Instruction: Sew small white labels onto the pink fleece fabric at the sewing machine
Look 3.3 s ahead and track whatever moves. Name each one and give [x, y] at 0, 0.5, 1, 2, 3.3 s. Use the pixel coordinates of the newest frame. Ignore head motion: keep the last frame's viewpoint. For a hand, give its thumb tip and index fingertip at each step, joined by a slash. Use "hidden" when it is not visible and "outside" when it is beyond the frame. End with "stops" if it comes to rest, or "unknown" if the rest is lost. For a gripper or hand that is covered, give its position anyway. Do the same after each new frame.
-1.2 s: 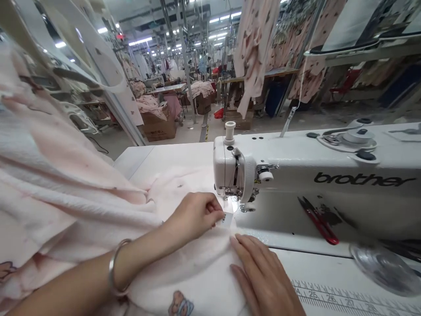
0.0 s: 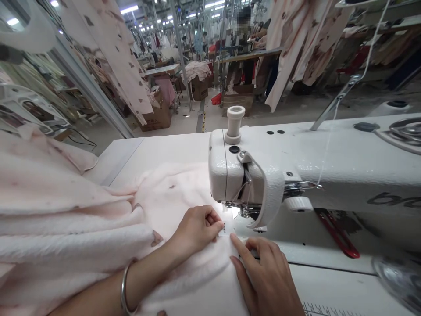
small white label: [226, 228] [225, 229] [226, 229] [223, 215] hidden
pink fleece garment with bear print: [135, 226] [129, 230] [130, 227] [129, 214] [135, 213]
left hand: [221, 225]/[218, 232] [211, 253]/[223, 233] [213, 257]/[226, 236] [211, 242]/[223, 225] [210, 220]/[219, 212]
right hand: [237, 259]/[232, 235] [237, 258]/[232, 236] [238, 258]/[233, 236] [253, 232]/[231, 213] [255, 252]/[228, 219]

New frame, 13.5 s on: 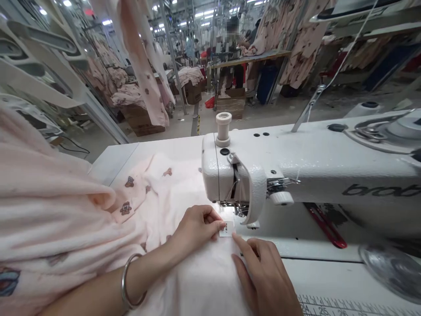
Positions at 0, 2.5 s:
small white label: [227, 229] [219, 214]
pink fleece garment with bear print: [128, 233] [121, 226]
left hand: [225, 223]/[220, 229] [210, 256]/[220, 224]
right hand: [237, 257]/[234, 236] [245, 223]/[228, 211]

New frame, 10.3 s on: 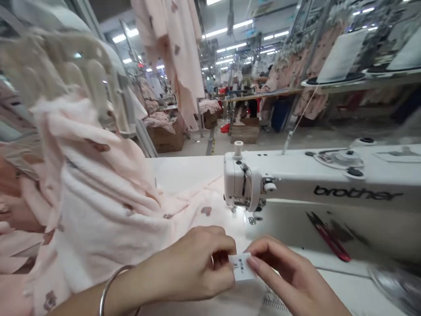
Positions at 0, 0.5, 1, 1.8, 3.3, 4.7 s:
small white label: [241, 266] [239, 252] [233, 229] [238, 229] [239, 229] [233, 221]
pink fleece garment with bear print: [125, 215] [125, 215] [155, 222] [165, 217] [165, 214] [161, 214]
left hand: [226, 268]/[226, 276] [242, 246]/[232, 250] [231, 225]/[226, 230] [232, 227]/[232, 229] [229, 256]/[241, 235] [224, 250]/[233, 228]
right hand: [248, 254]/[249, 266] [245, 243]/[248, 259] [248, 283]/[242, 264] [245, 257]/[243, 233] [248, 255]/[243, 233] [256, 238]/[238, 222]

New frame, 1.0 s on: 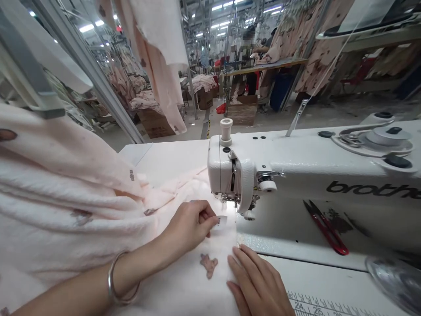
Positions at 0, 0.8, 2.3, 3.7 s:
small white label: [220, 222] [227, 220] [228, 221] [222, 210]
pink fleece garment with bear print: [128, 219] [142, 213] [141, 210] [138, 209]
left hand: [218, 217]/[213, 223] [221, 218]/[220, 220] [216, 249]/[229, 227] [210, 242]/[222, 219]
right hand: [234, 277]/[229, 258] [233, 249]/[232, 224] [236, 249]/[232, 225] [246, 229]/[228, 211]

